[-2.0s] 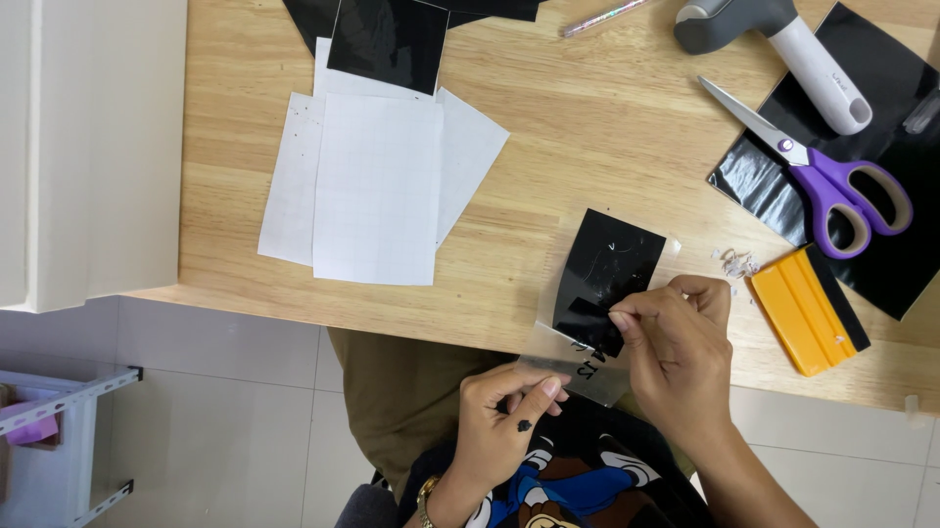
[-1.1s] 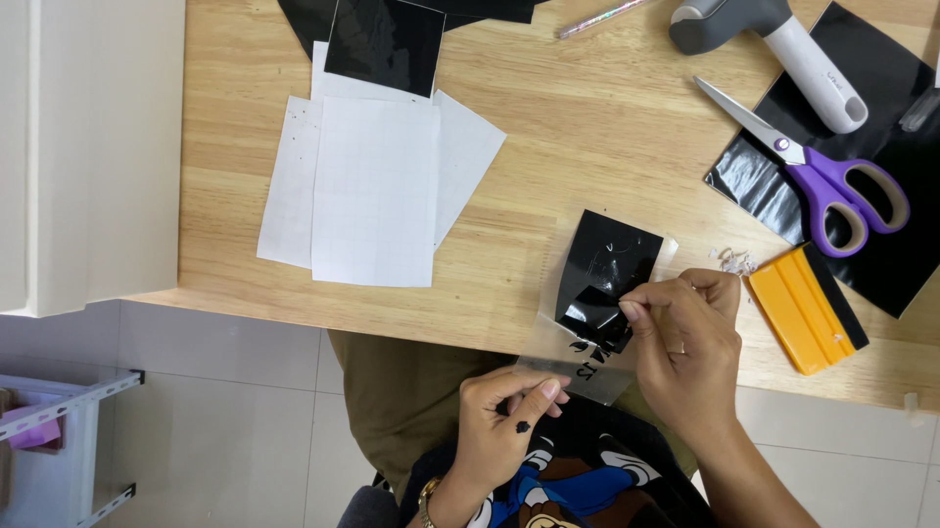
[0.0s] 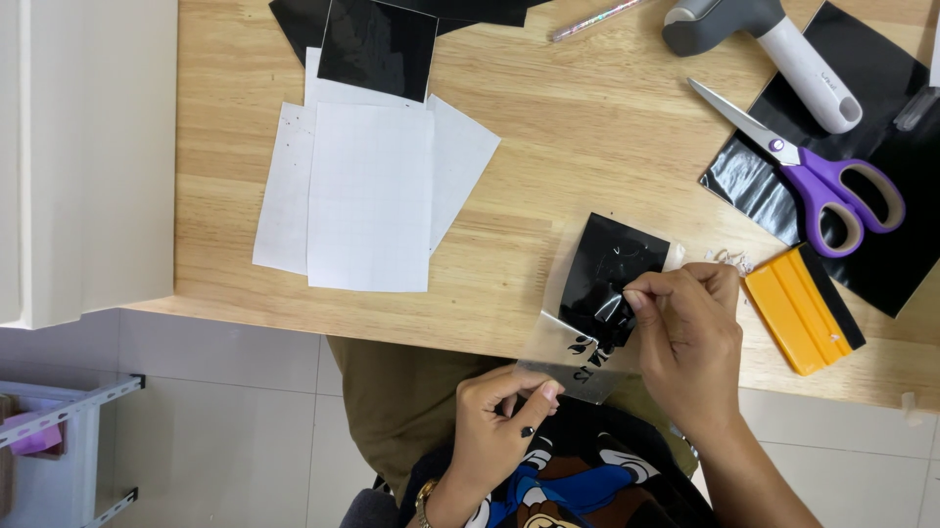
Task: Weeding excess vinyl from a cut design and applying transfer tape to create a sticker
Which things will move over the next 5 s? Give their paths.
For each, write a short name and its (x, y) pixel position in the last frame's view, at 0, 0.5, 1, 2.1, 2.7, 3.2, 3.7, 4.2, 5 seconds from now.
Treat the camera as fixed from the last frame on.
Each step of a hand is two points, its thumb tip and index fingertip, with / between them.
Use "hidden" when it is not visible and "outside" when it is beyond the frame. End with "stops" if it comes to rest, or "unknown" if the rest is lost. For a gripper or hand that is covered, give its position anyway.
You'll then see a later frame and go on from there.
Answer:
clear carrier sheet with black lettering: (585, 349) (574, 341) (573, 343) (564, 347) (569, 343) (573, 341) (590, 345) (597, 342) (599, 333)
black excess vinyl piece: (609, 279) (601, 276) (601, 275) (583, 284) (593, 273) (597, 275) (611, 278) (615, 282) (626, 286)
left hand: (555, 383)/(564, 394) (541, 377)/(548, 392) (543, 377)/(547, 394) (539, 374)/(546, 390) (540, 375)/(547, 389) (545, 381)/(544, 393) (552, 380)/(556, 391) (557, 384)/(566, 399) (559, 386)/(568, 401)
right hand: (637, 288)/(630, 298) (598, 358)/(618, 316) (601, 350)/(610, 319) (584, 358)/(581, 330) (596, 328)/(588, 308) (610, 325)/(606, 307) (598, 342)/(606, 307) (629, 300)/(631, 296) (650, 287)/(655, 283)

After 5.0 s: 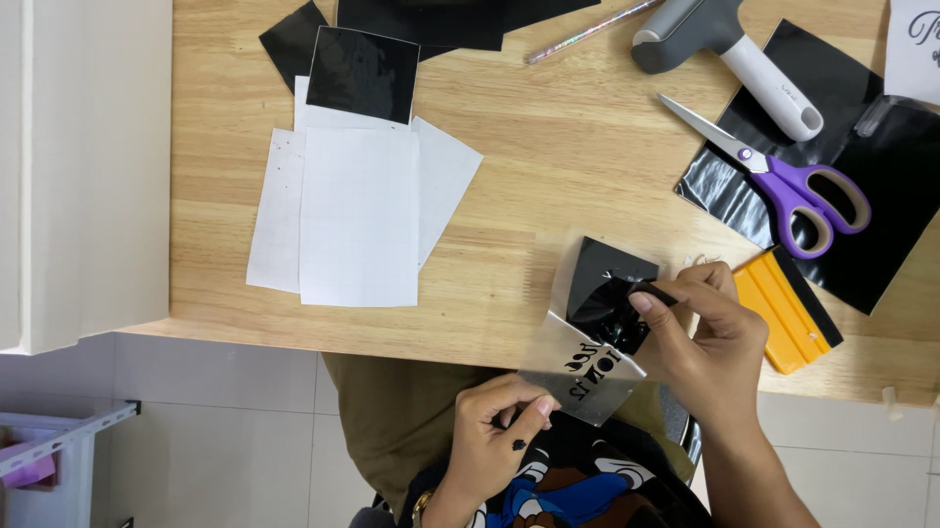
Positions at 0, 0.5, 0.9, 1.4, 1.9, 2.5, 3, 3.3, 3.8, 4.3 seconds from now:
black excess vinyl piece: (611, 296) (615, 296) (621, 296) (629, 294) (633, 294) (636, 285) (641, 280) (644, 278) stops
right hand: (634, 297)/(639, 292) (650, 288)/(654, 279) (658, 283)/(659, 284) (668, 275)/(675, 267) (679, 267)/(683, 266) (684, 255)/(684, 253) (686, 243)/(687, 241) (692, 240)/(695, 241) (697, 237)/(702, 233) (701, 241)/(707, 233)

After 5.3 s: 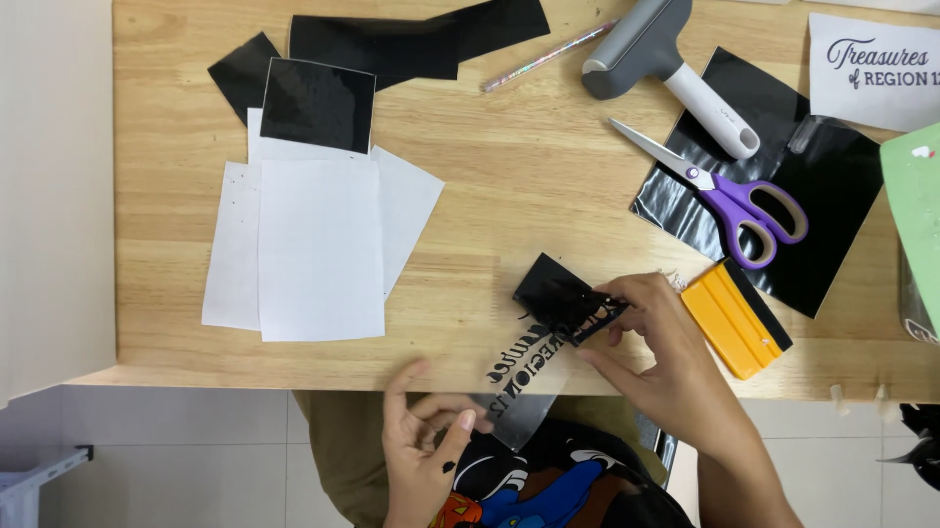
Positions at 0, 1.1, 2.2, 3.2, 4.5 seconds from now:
clear carrier sheet with black lettering: (530, 355) (518, 354) (509, 348) (508, 358) (505, 358)
black excess vinyl piece: (570, 299) (548, 330) (591, 300) (587, 303) (561, 316)
left hand: (470, 413)/(434, 367) (455, 404)/(454, 408) (478, 383)/(447, 373) (477, 389)/(450, 376) (478, 401)/(489, 400)
right hand: (584, 353)/(597, 293) (565, 399)/(552, 388) (590, 331)/(636, 281) (591, 324)/(632, 279) (550, 359)/(572, 291)

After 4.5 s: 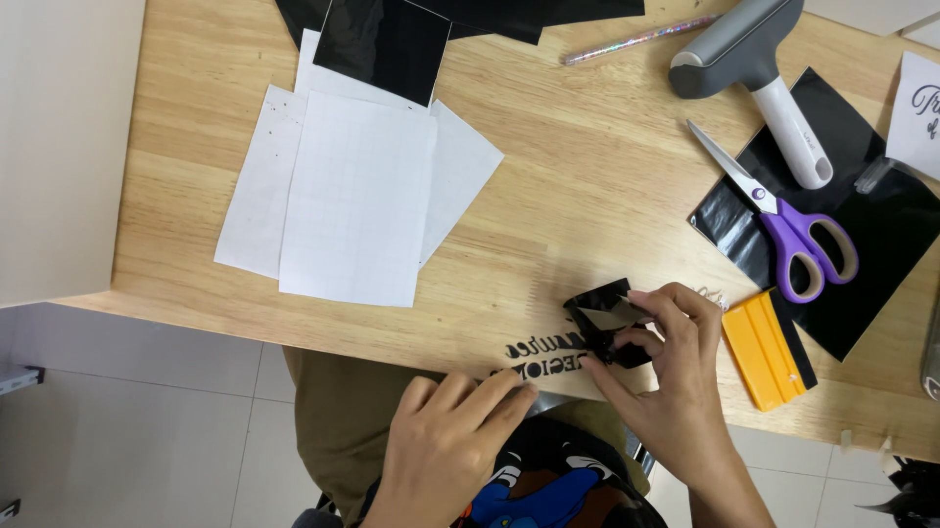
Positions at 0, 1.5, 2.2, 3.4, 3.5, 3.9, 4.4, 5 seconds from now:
black excess vinyl piece: (613, 318) (610, 322) (631, 318) (646, 321) (642, 322) (631, 328) (638, 327) (626, 329)
left hand: (514, 393)/(526, 394) (580, 360)/(561, 336) (579, 357)/(561, 332) (589, 364)/(557, 302) (589, 365)/(556, 301) (590, 361)/(557, 302) (588, 362)/(550, 307) (592, 359)/(549, 307)
right hand: (589, 361)/(634, 294) (599, 351)/(646, 311) (604, 347)/(682, 306) (613, 348)/(693, 307) (610, 352)/(687, 312) (600, 352)/(677, 319) (609, 350)/(691, 317) (601, 355)/(669, 331)

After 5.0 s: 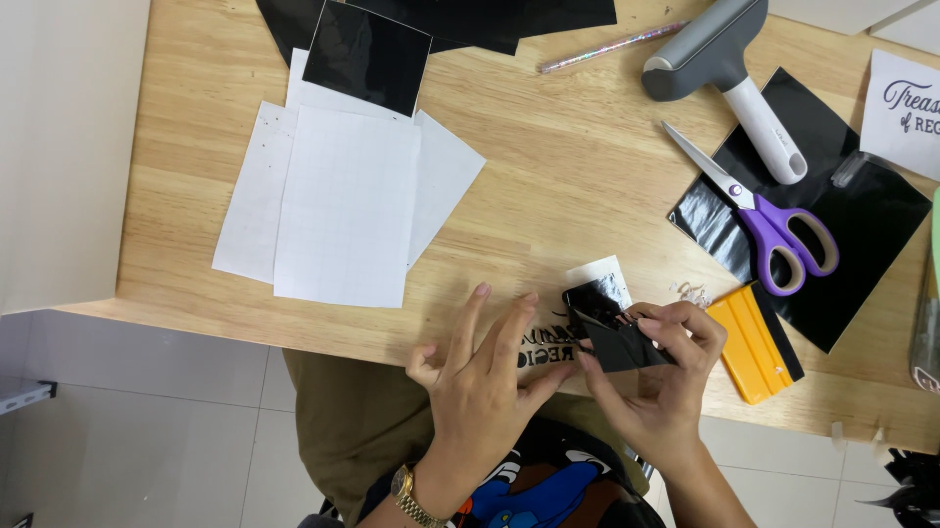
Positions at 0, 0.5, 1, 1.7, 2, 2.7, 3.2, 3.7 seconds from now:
black excess vinyl piece: (608, 326) (606, 326) (630, 314) (670, 310) (915, 285) (656, 305) (880, 419) (697, 470)
left hand: (575, 355)/(530, 305) (580, 354)/(534, 326) (576, 358)/(530, 300) (584, 356)/(529, 296) (568, 357)/(531, 300) (568, 356)/(511, 295) (564, 372)/(532, 297) (517, 324)/(521, 307)
right hand: (586, 352)/(647, 326) (585, 353)/(640, 327) (627, 324)/(683, 295) (740, 280)/(737, 304) outside (650, 278)/(654, 283) outside/(882, 433) (687, 442)/(654, 425)

